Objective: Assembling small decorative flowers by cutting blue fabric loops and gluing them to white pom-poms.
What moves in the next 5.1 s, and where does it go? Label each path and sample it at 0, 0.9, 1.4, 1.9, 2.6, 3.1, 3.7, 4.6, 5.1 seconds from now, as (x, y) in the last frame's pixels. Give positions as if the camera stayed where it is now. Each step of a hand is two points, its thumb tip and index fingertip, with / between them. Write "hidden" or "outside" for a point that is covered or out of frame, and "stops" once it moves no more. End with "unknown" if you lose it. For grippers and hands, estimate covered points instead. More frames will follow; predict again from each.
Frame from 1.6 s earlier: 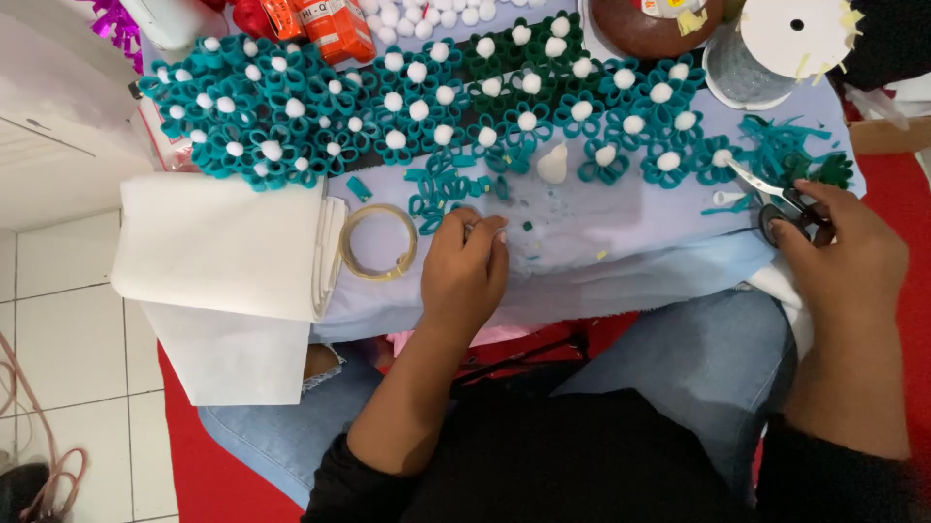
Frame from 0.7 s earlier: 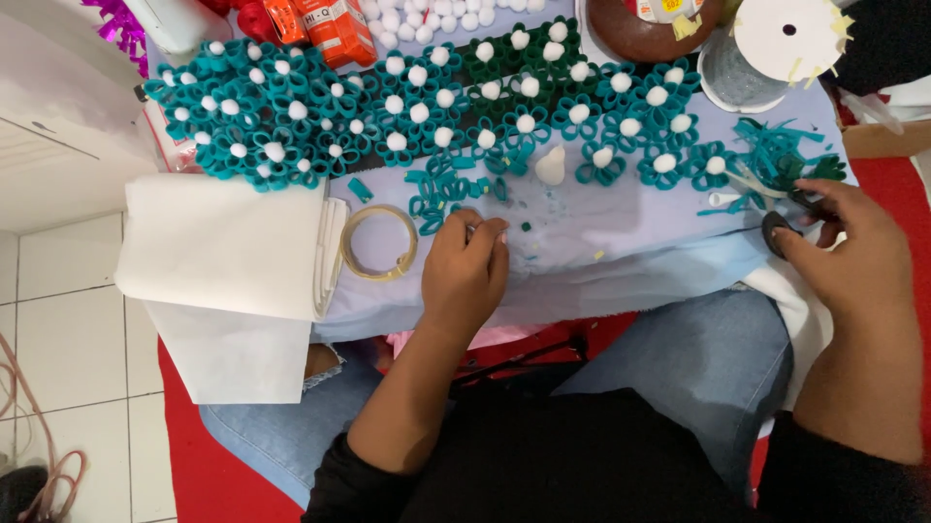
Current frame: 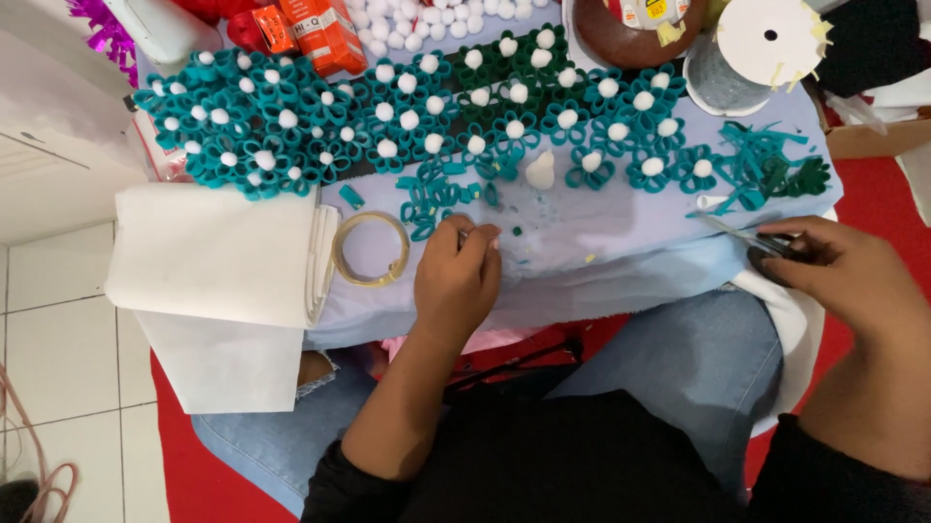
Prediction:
black-handled scissors: (756, 241) (795, 232) (852, 127) (850, 100) (870, 136) (889, 119) (804, 143) (767, 159) (797, 143)
left hand: (489, 242)/(493, 229) (492, 242)/(497, 231) (496, 242)/(501, 231) (505, 248)/(507, 233) (509, 255)/(513, 240) (509, 254)/(513, 239) (509, 247)/(517, 244) stops
right hand: (769, 274)/(764, 236) (801, 242)/(801, 219) (844, 141)/(843, 103) (826, 117)/(854, 84) (829, 149)/(892, 112) (864, 133)/(901, 96) (781, 150)/(828, 112) (757, 181)/(805, 125) (772, 173)/(837, 123)

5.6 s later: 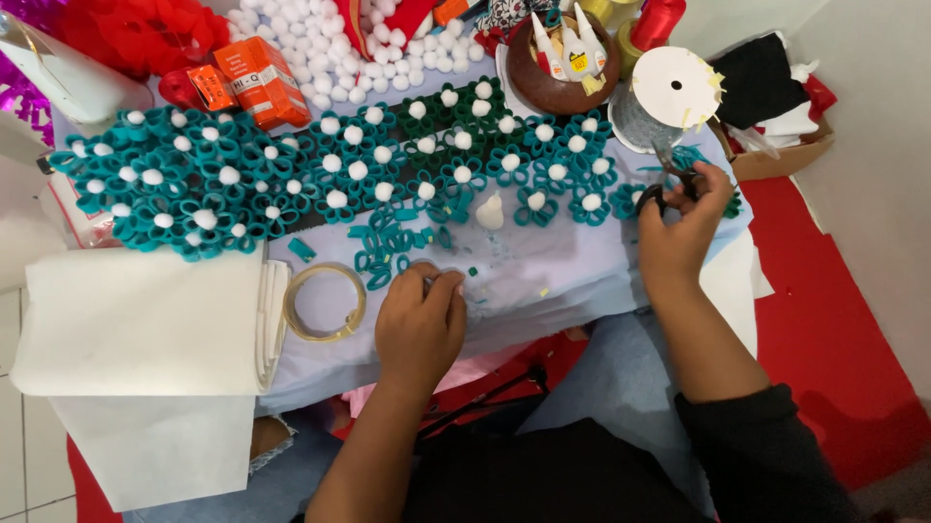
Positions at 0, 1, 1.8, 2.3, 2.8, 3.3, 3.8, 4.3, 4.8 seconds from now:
black-handled scissors: (671, 176) (674, 193) (656, 189) (658, 188) (766, 172) (713, 225) (698, 224) (692, 231) (702, 216)
right hand: (651, 197)/(697, 164) (659, 225)/(688, 166) (648, 220)/(662, 162) (653, 221)/(672, 162) (741, 165)/(794, 135) (696, 238)/(708, 202) (687, 223)/(688, 217) (685, 235)/(685, 221) (683, 215)/(694, 201)

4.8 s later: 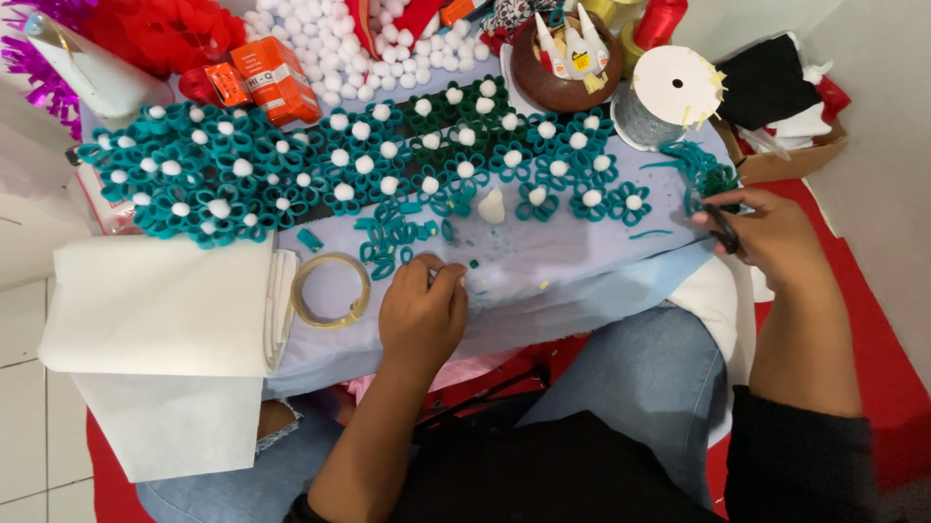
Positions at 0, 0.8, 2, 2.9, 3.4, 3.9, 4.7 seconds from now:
black-handled scissors: (713, 218) (713, 214) (731, 227) (562, 270) (518, 276) (536, 264) (514, 305)
teal fabric loop: hidden hidden hidden hidden hidden (412, 237) (458, 270)
left hand: (455, 279)/(460, 270) (453, 280)/(460, 270) (452, 282)/(458, 270) (425, 280)/(442, 267) (365, 255)/(379, 248) (415, 243)/(415, 225) (454, 281)/(455, 262)
right hand: (693, 216)/(705, 202) (706, 201)/(708, 206) (728, 225)/(728, 220) (574, 287)/(562, 257) (534, 283)/(524, 248) (566, 273)/(542, 243) (546, 325)/(525, 285)

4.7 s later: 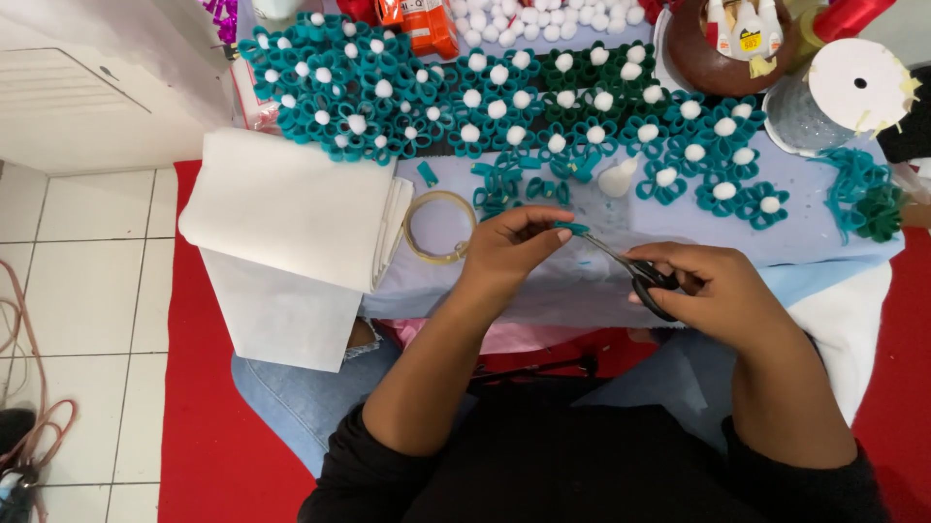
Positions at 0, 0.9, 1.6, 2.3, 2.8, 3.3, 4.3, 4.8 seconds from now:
black-handled scissors: (634, 269) (633, 265) (642, 241) (630, 233) (622, 193) stops
small white glue bottle: (617, 179) (617, 179) (617, 179) (617, 179) (613, 169) (614, 187) (601, 212) (604, 209)
teal fabric loop: (570, 228) (571, 227) (569, 228) (556, 234) (555, 223) (552, 219) stops
left hand: (564, 238)/(569, 219) (559, 232)/(564, 216) (559, 238)/(563, 222) (550, 244)/(552, 231) (550, 233)/(551, 222) (548, 225)/(546, 214) (536, 227)/(538, 206) (539, 221)/(539, 207)
right hand: (643, 304)/(630, 259) (656, 303)/(636, 257) (634, 277)/(642, 228) (663, 260)/(645, 224) (606, 183)/(625, 160) (600, 205)/(601, 178) (607, 227)/(607, 209) (603, 214)/(605, 202)

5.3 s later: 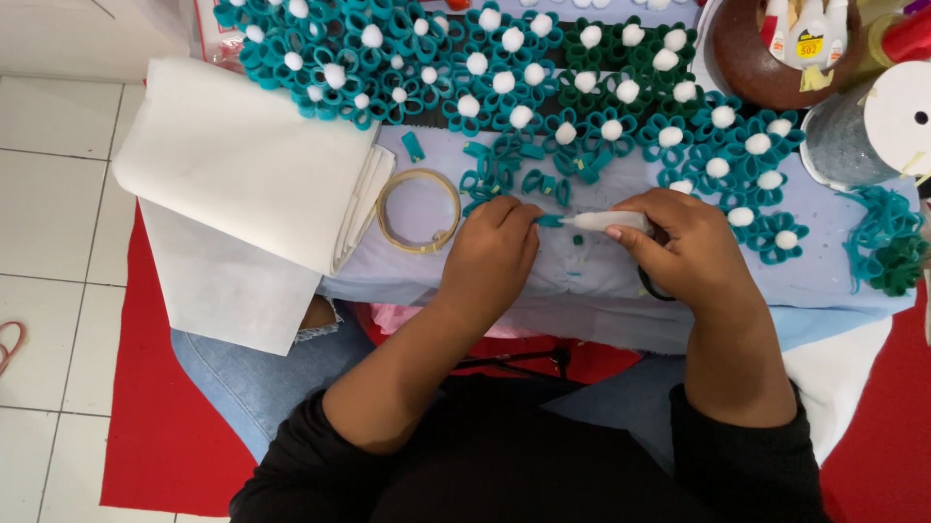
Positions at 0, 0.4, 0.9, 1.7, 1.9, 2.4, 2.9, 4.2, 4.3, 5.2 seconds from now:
small white glue bottle: (610, 221) (625, 216) (621, 192) stops
teal fabric loop: (563, 192) (563, 192) (563, 192) (563, 192) (563, 192) (565, 208) (563, 225) (569, 226) (571, 231) (564, 223)
right hand: (610, 225)/(614, 212) (632, 233)/(629, 209) (623, 209)/(636, 199) (640, 220)/(672, 207) (596, 221)/(613, 212) (573, 206)/(575, 201) (567, 224)/(570, 225) (572, 233)/(586, 235) stops

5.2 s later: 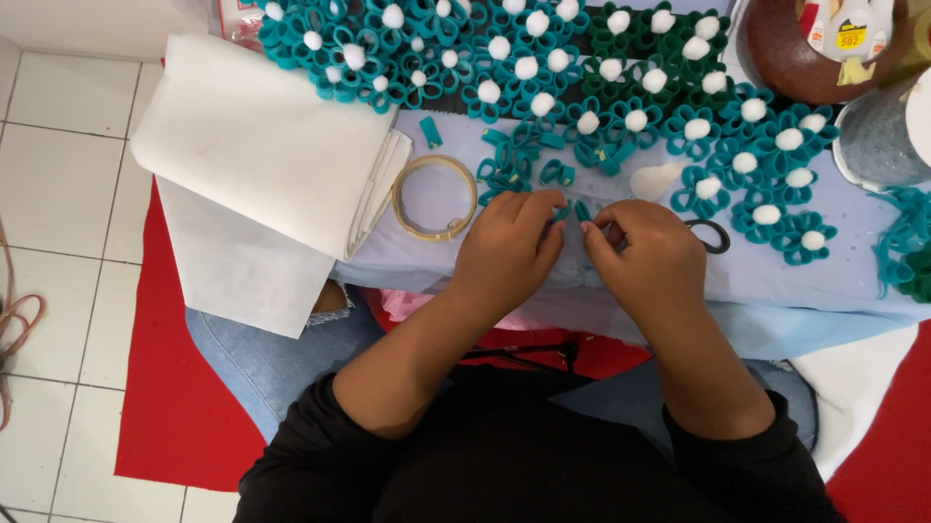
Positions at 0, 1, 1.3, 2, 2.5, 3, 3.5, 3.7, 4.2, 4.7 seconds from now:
black-handled scissors: (701, 234) (701, 234) (701, 234) (659, 243) (661, 244) (659, 238) (654, 238) (653, 244) (639, 244) (637, 244)
left hand: (558, 217)/(564, 199) (567, 224)/(570, 200) (560, 234)/(567, 202) (550, 229)/(566, 203) (547, 223)/(564, 200) (590, 236)/(556, 187) (569, 228)/(557, 207) (560, 230)/(559, 208) stops
right hand: (587, 220)/(600, 228) (593, 242)/(609, 238) (678, 233)/(686, 234) (677, 281)/(692, 221) (682, 279)/(673, 229) (674, 269)/(667, 224) (671, 270)/(660, 225) (669, 280)/(656, 231) (656, 272)/(646, 230) (651, 268)/(643, 228)

